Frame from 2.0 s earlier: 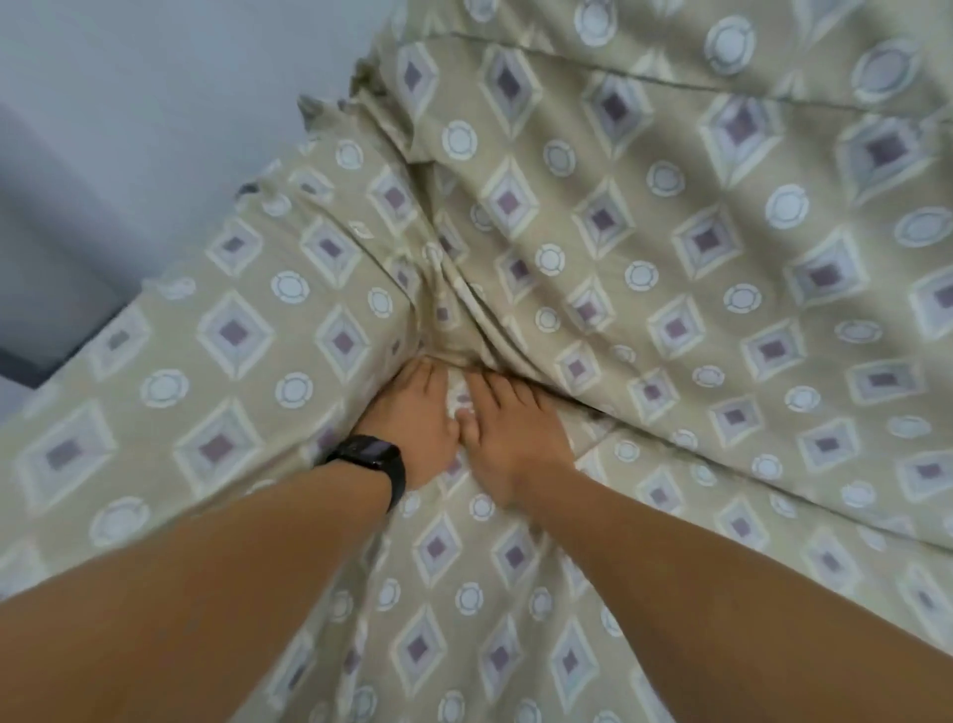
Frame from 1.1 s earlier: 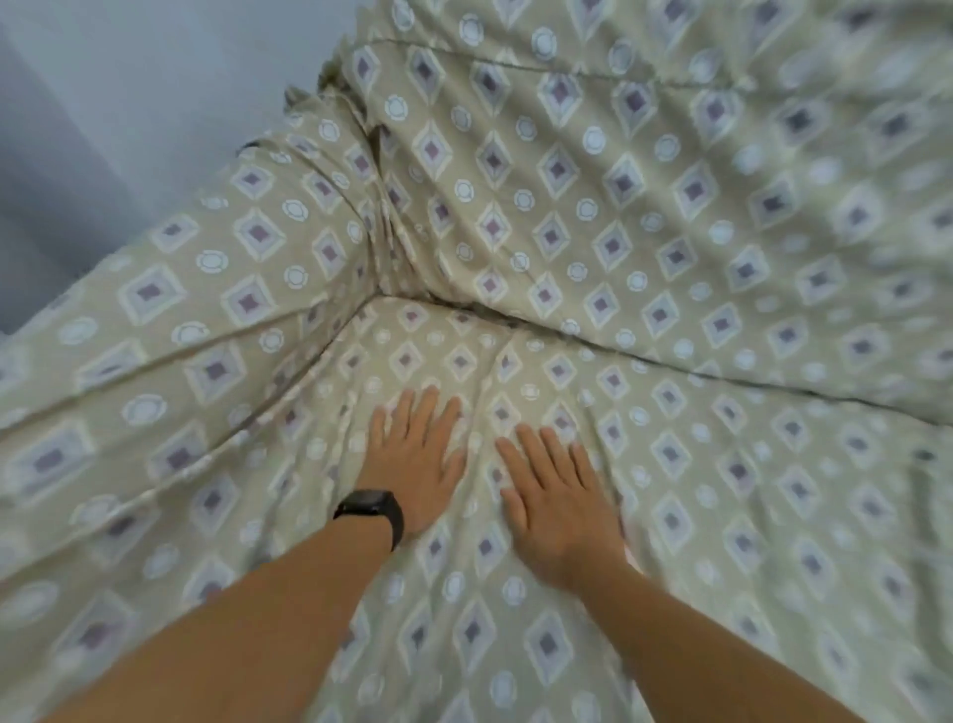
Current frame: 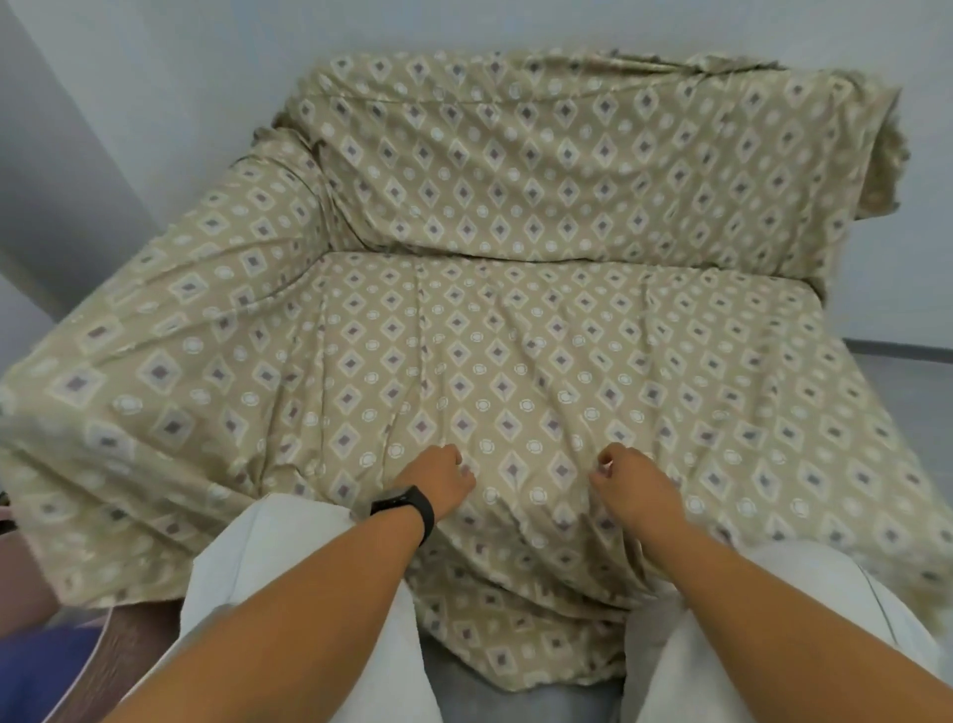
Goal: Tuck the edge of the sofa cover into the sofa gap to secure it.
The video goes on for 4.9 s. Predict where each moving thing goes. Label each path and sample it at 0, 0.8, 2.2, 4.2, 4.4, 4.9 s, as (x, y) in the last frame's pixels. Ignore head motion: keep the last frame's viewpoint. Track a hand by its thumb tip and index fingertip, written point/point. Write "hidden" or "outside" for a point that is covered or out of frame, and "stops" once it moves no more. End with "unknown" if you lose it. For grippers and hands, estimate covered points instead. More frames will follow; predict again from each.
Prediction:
beige diamond-patterned sofa cover: (514, 328) (517, 325) (542, 328) (573, 330) (581, 329) (621, 324)
left hand: (470, 470)/(456, 464) (491, 470)/(476, 444) (556, 502)/(546, 440) (597, 530)/(621, 450) (614, 532)/(634, 450) (669, 536)/(709, 456)
right hand: (593, 466)/(598, 464) (639, 467)/(644, 476) (756, 441)/(752, 460) (846, 535)/(856, 542) (920, 517)/outside outside

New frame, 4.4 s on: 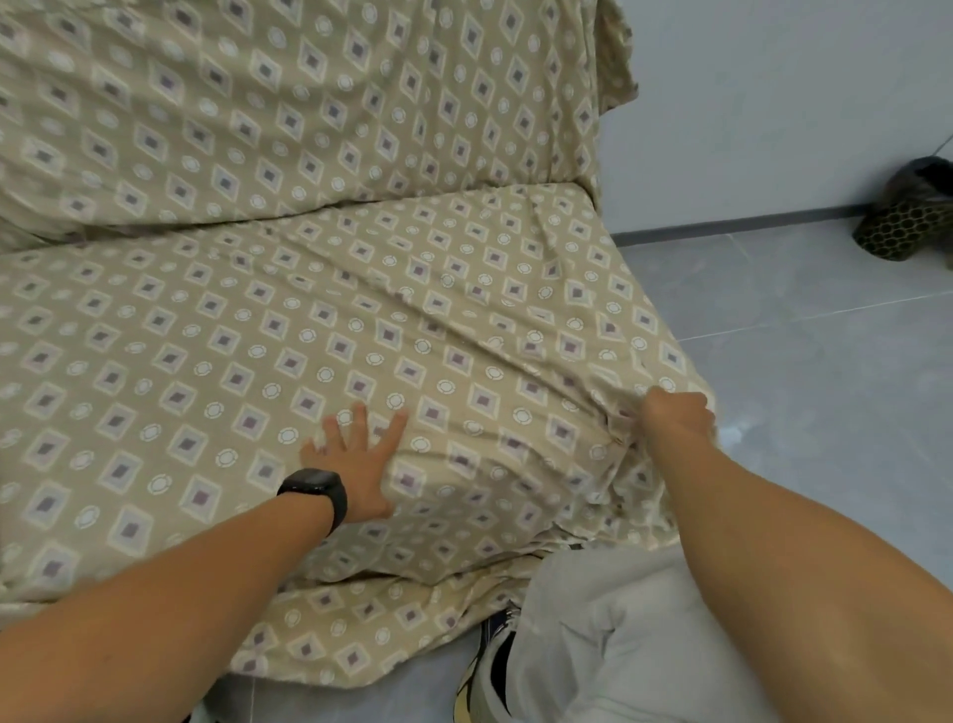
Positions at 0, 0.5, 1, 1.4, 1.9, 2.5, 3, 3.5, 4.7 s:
beige diamond-patterned sofa cover: (298, 291) (345, 273) (355, 264) (364, 245) (363, 221) (389, 217) (382, 212) (327, 216) (322, 242)
left hand: (396, 505)/(401, 410) (456, 488)/(480, 392) (487, 408)/(475, 352) (469, 332)/(467, 294) (461, 292)/(438, 227) (469, 292)/(446, 231) (470, 295)/(446, 235) (420, 246)/(397, 214) (376, 247)/(344, 207)
right hand: (662, 395)/(698, 407) (717, 374)/(721, 370) (624, 348)/(646, 347) (583, 276)/(588, 288) (606, 236)/(611, 253) (645, 225)/(656, 227) (561, 196)/(568, 199) (469, 215)/(476, 204) (418, 207)/(431, 194)

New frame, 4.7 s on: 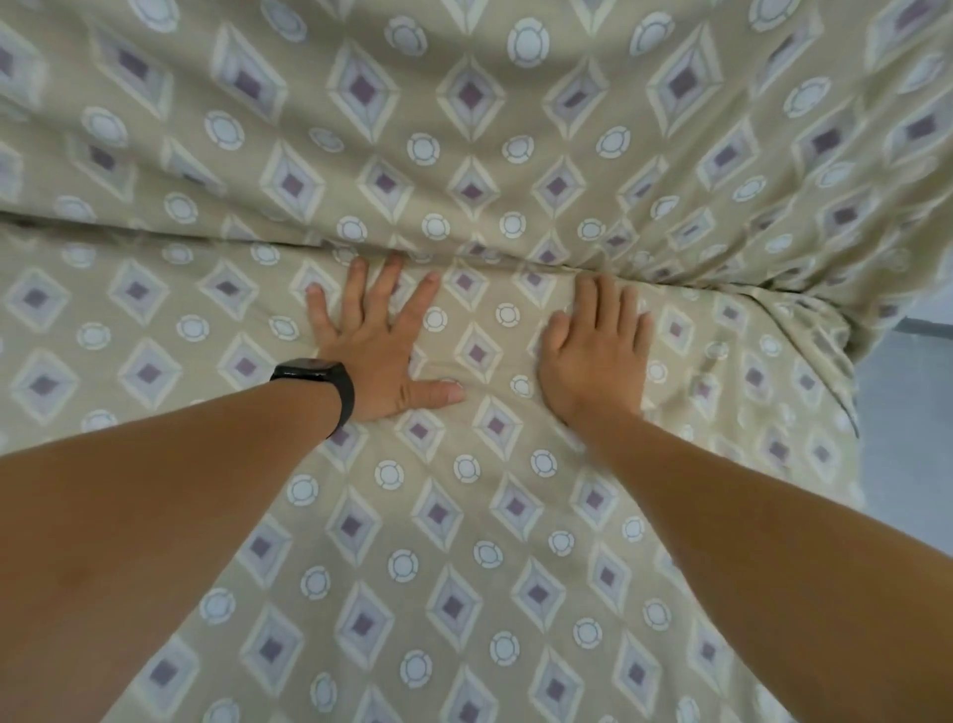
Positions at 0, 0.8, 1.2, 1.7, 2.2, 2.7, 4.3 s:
beige diamond-patterned sofa cover: (372, 335) (174, 376) outside outside outside outside outside
left hand: (468, 391)/(430, 270) outside outside outside outside outside outside
right hand: (565, 314)/(592, 277) (116, 578)/(174, 491) outside outside outside outside outside

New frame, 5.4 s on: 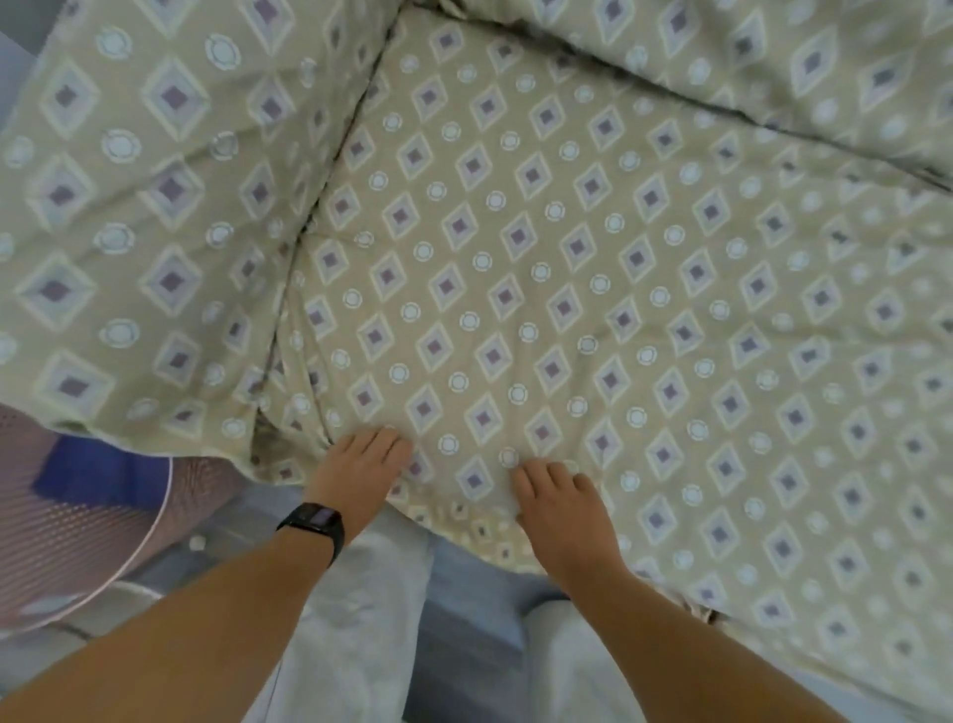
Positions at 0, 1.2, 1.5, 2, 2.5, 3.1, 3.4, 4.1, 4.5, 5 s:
beige diamond-patterned sofa cover: (596, 239) (557, 263) (557, 245) (589, 276) (639, 297) (666, 248) (708, 255) (748, 259) (795, 268) (786, 265)
left hand: (373, 484)/(396, 452) (249, 408)/(262, 427) (224, 422)/(223, 433) (418, 463)/(423, 450) (614, 535)/(622, 514) (698, 550)/(683, 555) (774, 580)/(761, 547) (812, 643)/(875, 582) (889, 664)/(950, 598) (884, 658)/outside
right hand: (538, 536)/(528, 486) (355, 473)/(342, 467) (338, 466)/(348, 462) (519, 510)/(515, 483) (714, 609)/(728, 581) (789, 621)/(784, 603) outside outside outside outside

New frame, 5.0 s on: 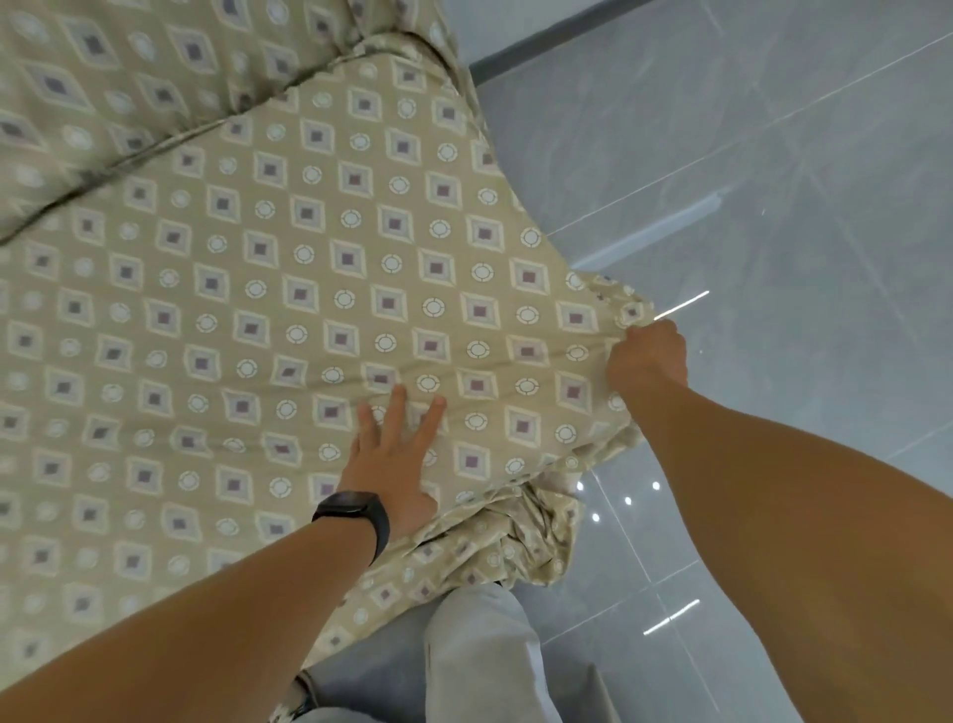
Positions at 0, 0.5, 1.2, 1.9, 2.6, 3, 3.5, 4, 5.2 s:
beige diamond-patterned sofa cover: (223, 261) (201, 290) (54, 373) stops
left hand: (423, 490)/(439, 392) (458, 525)/(505, 478) outside unknown
right hand: (630, 343)/(647, 337) (508, 370)/(529, 321) outside unknown

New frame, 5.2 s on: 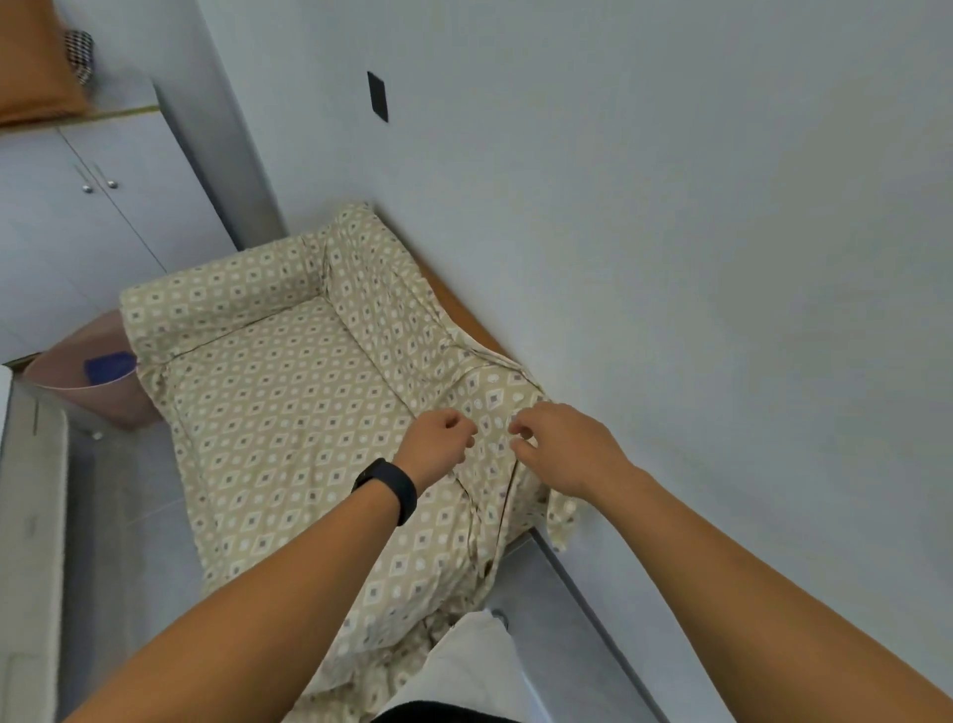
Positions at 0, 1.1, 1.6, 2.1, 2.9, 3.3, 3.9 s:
beige diamond-patterned sofa cover: (328, 410) (380, 357) (375, 355) (366, 349) (387, 347) (377, 337) (362, 322)
left hand: (469, 423)/(476, 439) (536, 427)/(550, 405) (516, 420)/(533, 418) (444, 334)/(434, 353) (485, 354)/(481, 362) (437, 311)/(431, 305) (400, 271)/(393, 275)
right hand: (514, 435)/(509, 428) (529, 427)/(555, 417) (527, 441)/(537, 443) (476, 375)/(484, 371) (480, 376)/(492, 368) (448, 350)/(470, 335) (404, 309)/(435, 295)

